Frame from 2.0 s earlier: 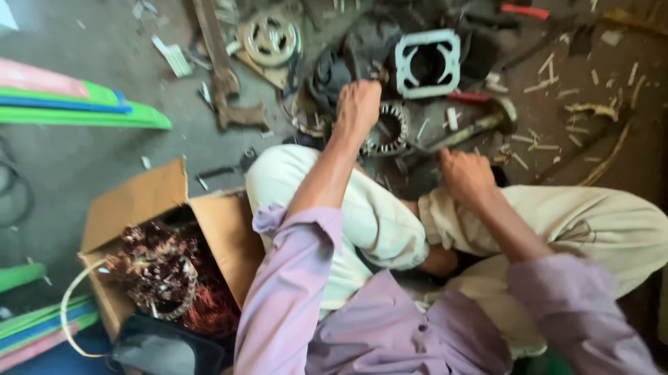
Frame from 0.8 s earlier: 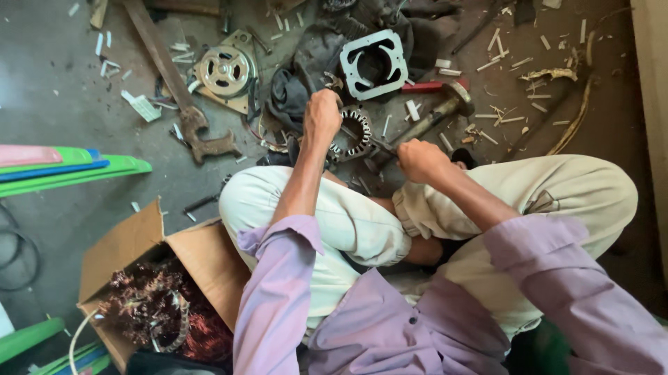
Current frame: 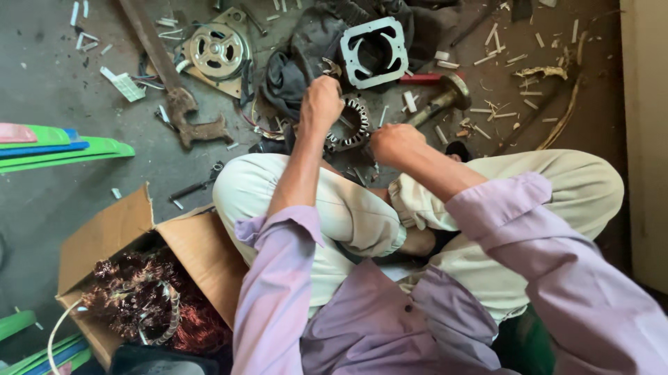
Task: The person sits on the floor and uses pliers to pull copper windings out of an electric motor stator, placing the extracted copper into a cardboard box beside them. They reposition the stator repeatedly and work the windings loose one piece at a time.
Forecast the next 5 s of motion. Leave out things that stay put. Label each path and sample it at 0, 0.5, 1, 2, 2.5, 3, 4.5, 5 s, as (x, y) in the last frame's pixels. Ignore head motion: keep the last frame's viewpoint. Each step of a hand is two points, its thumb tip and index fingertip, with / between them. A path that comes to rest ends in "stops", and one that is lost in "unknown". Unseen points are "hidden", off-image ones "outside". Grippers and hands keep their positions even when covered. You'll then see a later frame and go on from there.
red-handled long-nose pliers: (367, 133) (401, 147) (435, 128) (413, 136) (390, 143) (384, 147) (390, 141) (388, 147)
slotted steel motor stator: (347, 123) (356, 125) (348, 124) (351, 129) (353, 133) stops
left hand: (337, 95)/(338, 90) (345, 84)/(348, 87) (332, 96)/(338, 90) (334, 96)/(338, 94) (336, 98)/(339, 97) (336, 97)/(340, 98) (337, 97)/(342, 97) (341, 95)/(345, 96)
right hand: (383, 152)/(383, 150) (402, 174)/(416, 169) (426, 141)/(420, 139) (410, 150)/(412, 158) (417, 159)/(415, 150) (394, 164)/(407, 163) (412, 160)/(414, 153) (406, 165)/(414, 164)

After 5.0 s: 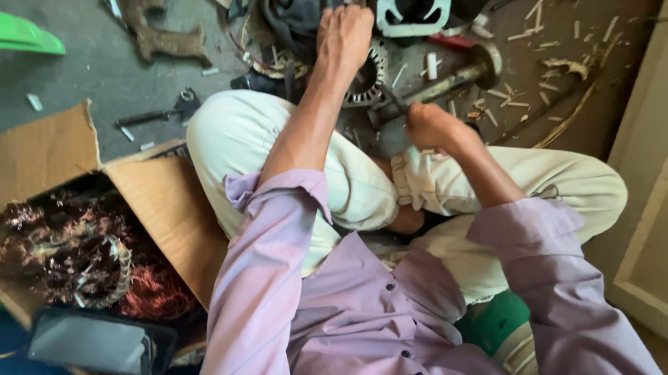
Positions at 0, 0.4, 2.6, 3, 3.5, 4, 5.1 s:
red-handled long-nose pliers: (398, 101) (405, 98) (491, 84) (451, 83) (486, 55) (479, 58) (472, 61)
slotted steel motor stator: (363, 77) (365, 76) hidden (351, 78) (349, 81) (354, 74) (354, 74)
right hand: (413, 126)/(420, 126) (420, 121)/(425, 118) (488, 109)/(506, 102) (451, 89)/(459, 81) (482, 78)/(491, 77) (473, 77)/(485, 75) (464, 83)/(481, 78)

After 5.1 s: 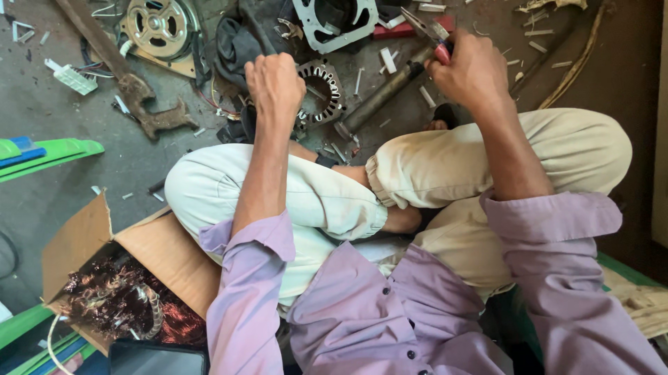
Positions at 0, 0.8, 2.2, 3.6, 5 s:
red-handled long-nose pliers: (432, 36) (430, 40) (420, 38) (424, 40) (366, 91)
left hand: (291, 75)/(288, 75) (295, 72)/(283, 71) (292, 83)/(281, 75) (290, 87)/(277, 83) (278, 66)/(269, 73)
right hand: (431, 62)/(450, 49) (429, 64)/(449, 53) (421, 60)/(443, 55) (422, 64)/(445, 58) (371, 111)/(391, 109)

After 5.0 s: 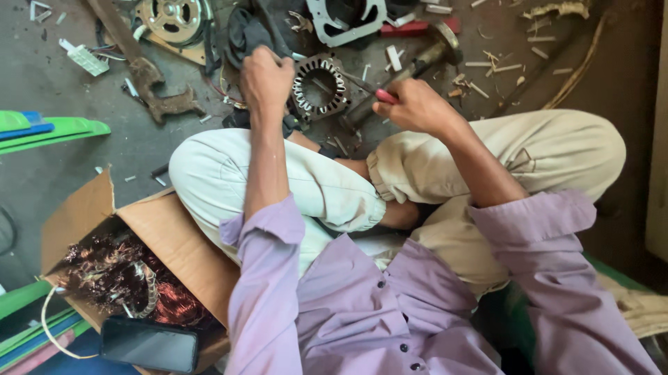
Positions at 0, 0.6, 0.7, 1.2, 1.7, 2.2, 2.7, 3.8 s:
red-handled long-nose pliers: (371, 89) (340, 78) (339, 80) (329, 87) (327, 88) (336, 94) (386, 65) (335, 81)
left hand: (286, 60)/(277, 66) (289, 65)/(286, 58) (289, 65)/(286, 59) (289, 68)/(288, 63) (289, 66)/(289, 63) (285, 65)/(285, 62) (273, 63)/(268, 57) (279, 51)/(275, 59)
right hand: (375, 108)/(394, 107) (359, 93)/(365, 83) (360, 95)/(366, 85) (343, 107)/(351, 92) (343, 102)/(355, 99) (337, 111)/(358, 115) (372, 74)/(367, 78) (354, 94)/(361, 78)

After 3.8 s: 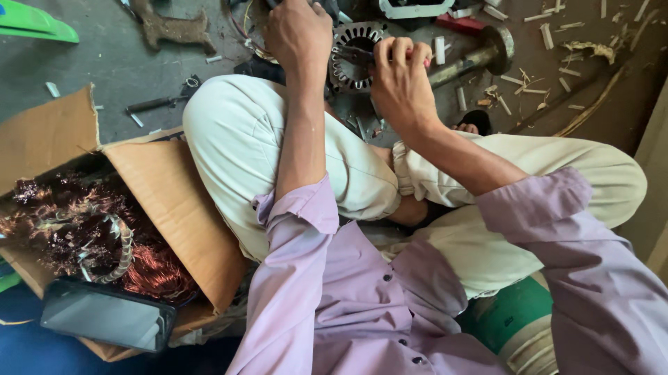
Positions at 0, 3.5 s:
right hand: (385, 76)/(397, 61) (388, 64)/(410, 48)

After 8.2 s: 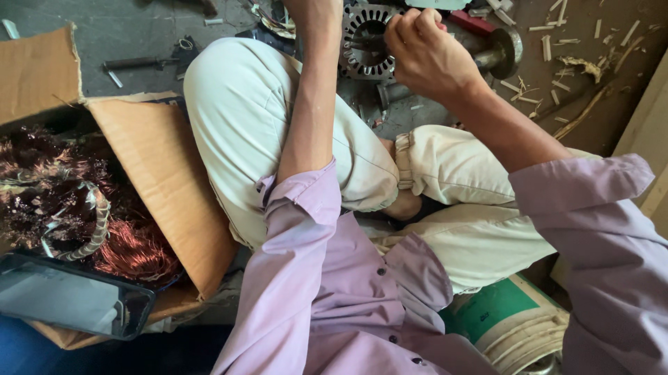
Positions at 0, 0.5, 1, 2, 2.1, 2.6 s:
slotted steel motor stator: hidden hidden (371, 43) (354, 26) (356, 26) (361, 22)
right hand: (417, 47)/(416, 26) (419, 60)/(415, 32) (396, 59)/(408, 41) (378, 57)/(387, 56) (378, 56)/(389, 57) (379, 48)/(385, 64)

